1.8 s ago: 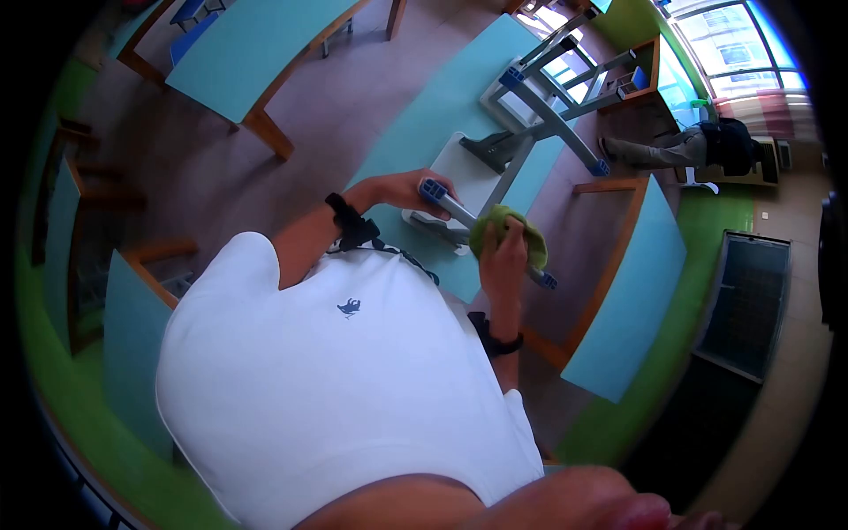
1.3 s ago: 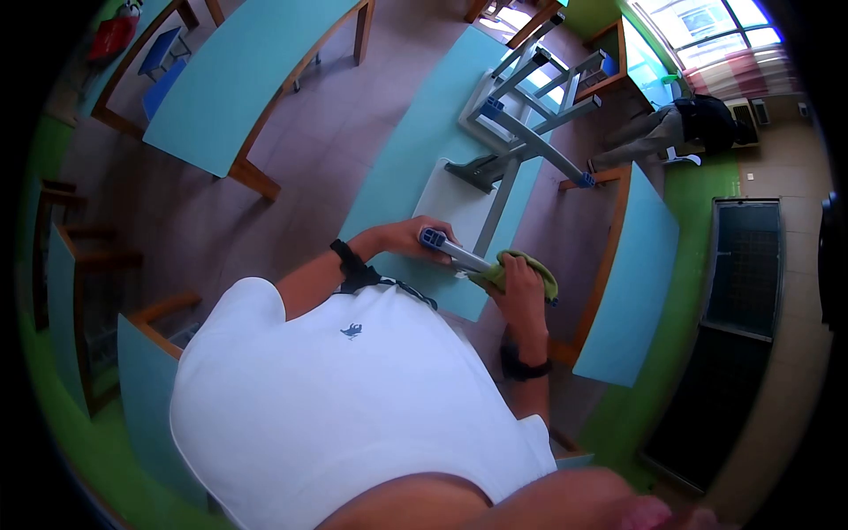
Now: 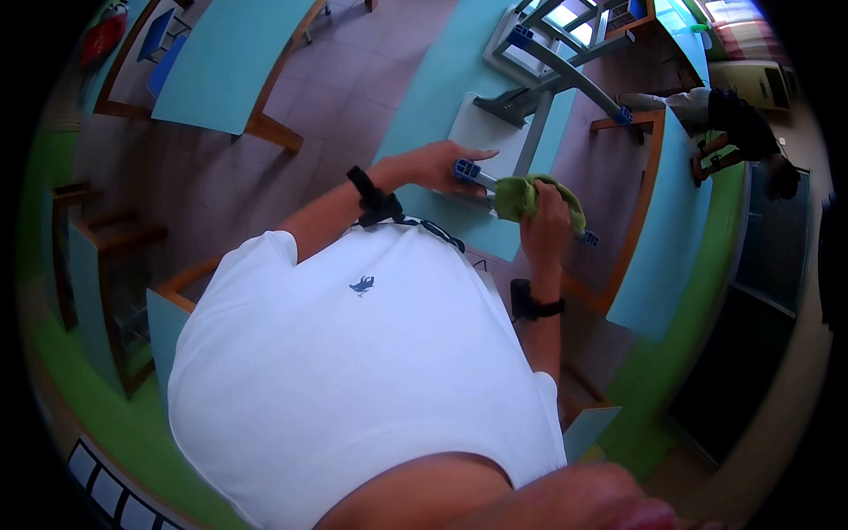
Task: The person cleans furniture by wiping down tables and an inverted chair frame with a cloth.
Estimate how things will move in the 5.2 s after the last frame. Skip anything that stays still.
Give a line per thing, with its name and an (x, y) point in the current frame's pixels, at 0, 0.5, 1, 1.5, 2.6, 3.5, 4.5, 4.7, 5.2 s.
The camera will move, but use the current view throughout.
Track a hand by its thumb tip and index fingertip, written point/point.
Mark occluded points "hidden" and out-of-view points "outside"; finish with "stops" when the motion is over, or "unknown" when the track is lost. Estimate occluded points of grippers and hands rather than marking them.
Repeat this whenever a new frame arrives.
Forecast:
green cleaning cloth: (538, 200) (536, 200) (537, 197) (533, 198) (434, 294) (378, 428) (405, 443) (379, 462) (371, 463)
left hand: (475, 193)/(495, 160) (475, 192)/(476, 179) (470, 193)/(465, 184) (470, 191)/(462, 184) (425, 287)/(421, 286) (369, 431)/(375, 423) (388, 433)/(403, 434) (364, 448)/(376, 453) (364, 437)/(382, 437)
right hand: (530, 203)/(537, 185) (520, 198)/(531, 182) (514, 197)/(528, 183) (495, 191)/(515, 181) (392, 314)/(409, 308) (363, 424)/(361, 429) (371, 452)/(375, 447) (354, 465)/(365, 460) (357, 457)/(374, 453)

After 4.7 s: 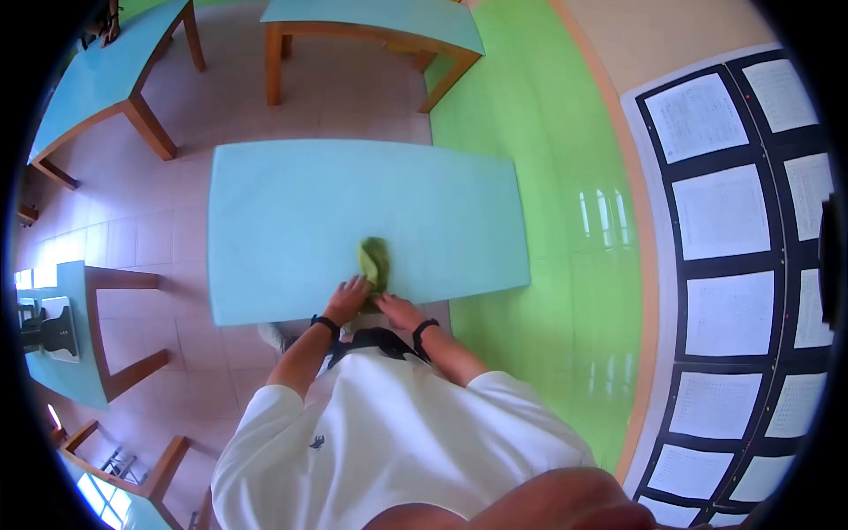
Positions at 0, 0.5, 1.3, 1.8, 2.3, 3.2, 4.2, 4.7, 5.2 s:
green cleaning cloth: (374, 270) (342, 303) (336, 276) (327, 282) (248, 285) (418, 200) (361, 177) (471, 207) (294, 254)
left hand: (357, 302)/(361, 281) (312, 322)/(301, 296) (356, 295)/(336, 275) (331, 282)/(301, 286) (243, 290)/(216, 297) (431, 218)/(409, 186) (368, 179)/(339, 185) (465, 216)/(446, 194) (321, 267)/(278, 273)
right hand: (388, 311)/(369, 299) (341, 328)/(316, 308) (362, 302)/(349, 297) (418, 269)/(420, 246) (414, 257)/(424, 239) (465, 234)/(473, 223) (486, 234)/(496, 227) stops

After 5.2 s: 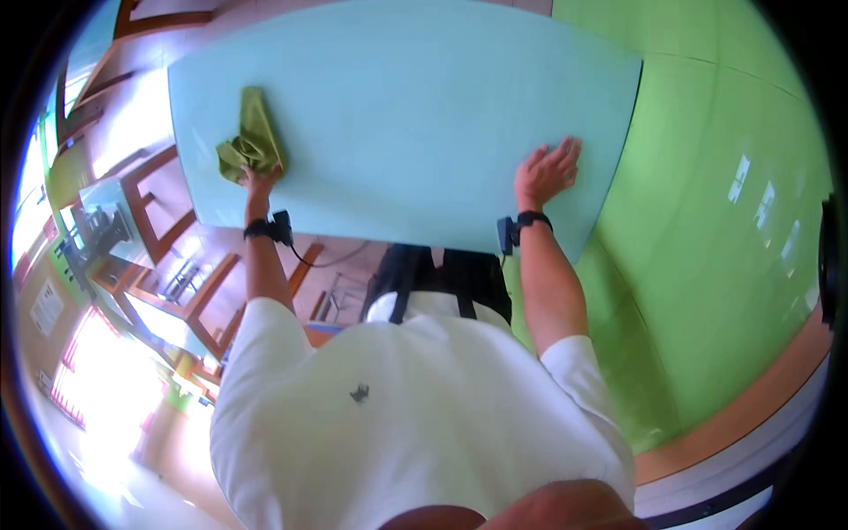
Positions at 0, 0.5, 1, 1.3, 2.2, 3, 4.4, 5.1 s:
green cleaning cloth: (252, 143) (501, 55) (331, 135) (442, 114) (586, 24) (579, 127) (378, 165) (215, 167)
left hand: (278, 156)/(241, 163) (487, 94)/(483, 63) (333, 173)/(333, 149) (451, 173)/(441, 152) (387, 174)/(319, 167) (393, 186)/(322, 170) (330, 220)/(303, 194) (249, 197)/(227, 185)
right hand: (545, 146)/(571, 138) (538, 145)/(564, 135) (528, 134)/(558, 125) (463, 159)/(459, 136) (576, 28)/(576, 3) (558, 126)/(584, 102) (359, 170)/(365, 143) (235, 180)/(213, 179)

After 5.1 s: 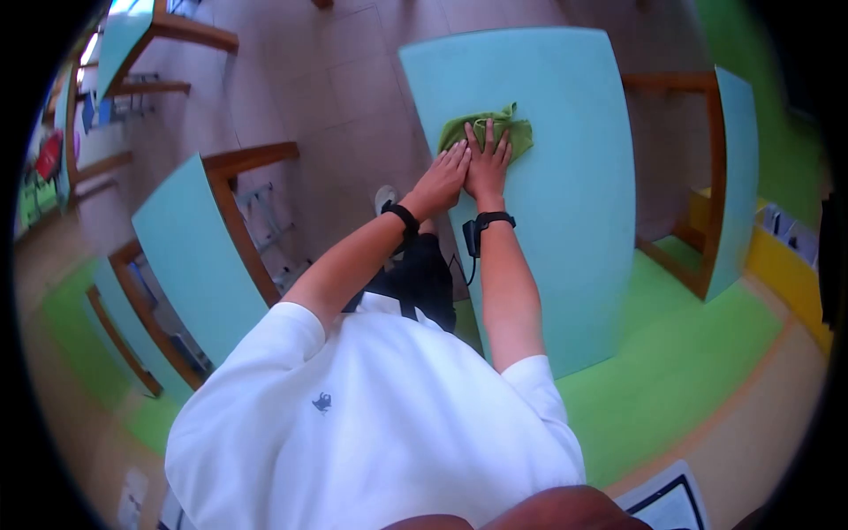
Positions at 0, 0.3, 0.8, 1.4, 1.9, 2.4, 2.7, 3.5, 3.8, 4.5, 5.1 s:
green cleaning cloth: (488, 134) (519, 149) (566, 182) (457, 89) (460, 104) (508, 249) (457, 215) (261, 49) outside outside (157, 2)
left hand: (459, 182)/(469, 152) (498, 192)/(501, 154) (545, 216)/(548, 175) (428, 125)/(436, 86) (434, 140)/(444, 111) (467, 227)/(488, 235) (437, 196)/(445, 199) (266, 48)/(276, 39) (267, 7)/(274, 8) outside (149, 7)/(158, 4)
right hand: (467, 153)/(470, 126) (500, 157)/(511, 137) (548, 181)/(562, 164) (436, 91)/(454, 73) (444, 118)/(457, 95) (480, 254)/(507, 245) (447, 236)/(451, 228) (279, 72)/(288, 64) (283, 22)/(288, 3) outside outside/(164, 1)

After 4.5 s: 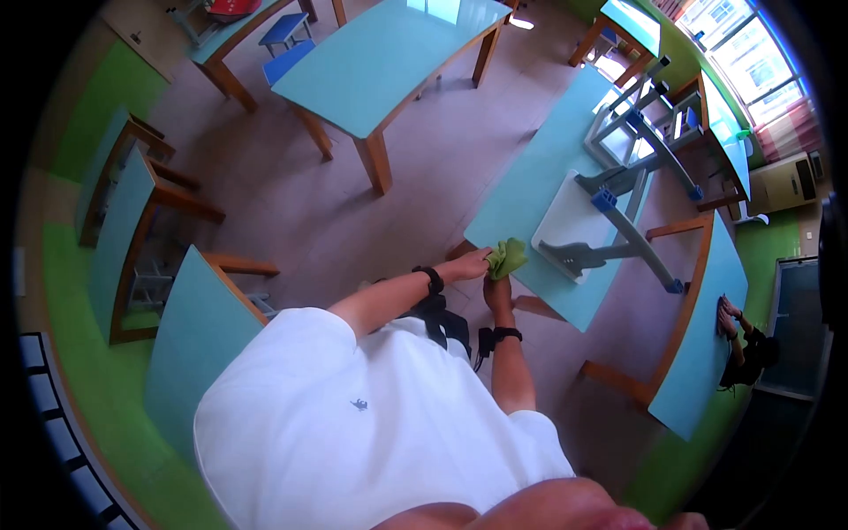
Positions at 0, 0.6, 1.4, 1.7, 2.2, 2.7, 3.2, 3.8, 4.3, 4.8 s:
green cleaning cloth: (505, 258) (376, 170) (335, 120) (328, 104) (368, 99) (306, 64) (336, 101) (335, 104) (306, 102) (326, 103)
left hand: (489, 264)/(497, 254) (368, 164)/(375, 168) (322, 131)/(322, 128) (317, 103)/(320, 96) (347, 113)/(366, 106) (293, 85)/(316, 76) (318, 99)/(337, 90) (311, 108)/(325, 90) (281, 104)/(287, 94) (296, 82)/(306, 75)
right hand: (485, 274)/(490, 262) (384, 177)/(379, 179) (347, 112)/(359, 121) (346, 108)/(354, 102) (372, 112)/(379, 109) (298, 78)/(296, 69) (343, 120)/(344, 113) (350, 122)/(355, 117) (313, 110)/(316, 101) (326, 96)/(341, 99)

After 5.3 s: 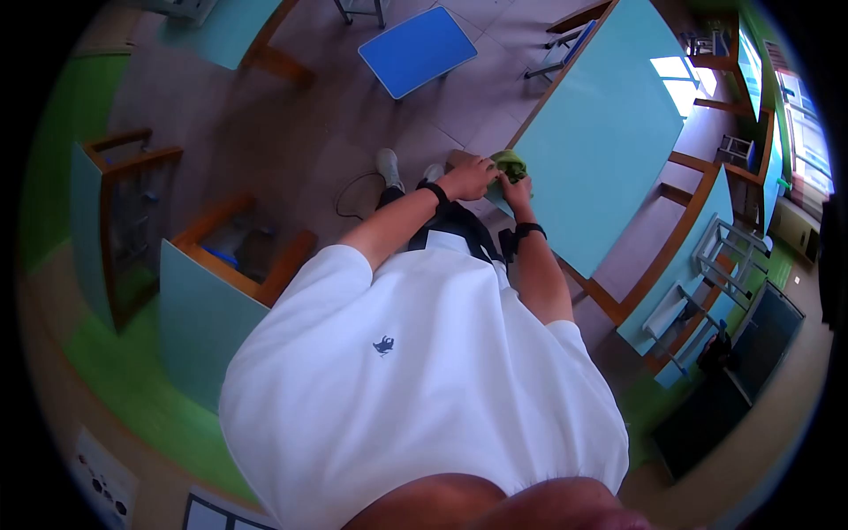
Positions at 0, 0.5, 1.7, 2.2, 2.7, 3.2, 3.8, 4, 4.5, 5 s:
green cleaning cloth: (505, 171) (541, 135) (563, 158) (591, 95) (598, 84) (587, 101) (627, 51) (638, 29) (658, 11) (655, 37)
left hand: (485, 184)/(496, 176) (500, 162)/(502, 164) (559, 136)/(565, 145) (586, 75)/(603, 82) (589, 70)/(604, 77) (566, 85)/(594, 102) (604, 22)/(610, 33) (616, 7)/(620, 15) outside/(660, 6) (646, 22)/(651, 36)
right hand: (498, 171)/(521, 171) (554, 146)/(562, 152) (547, 158)/(559, 174) (580, 93)/(592, 111) (581, 87)/(592, 96) (565, 92)/(568, 110) (603, 45)/(613, 65) (623, 23)/(631, 39) (644, 14)/(650, 19) (648, 50)/(653, 60)

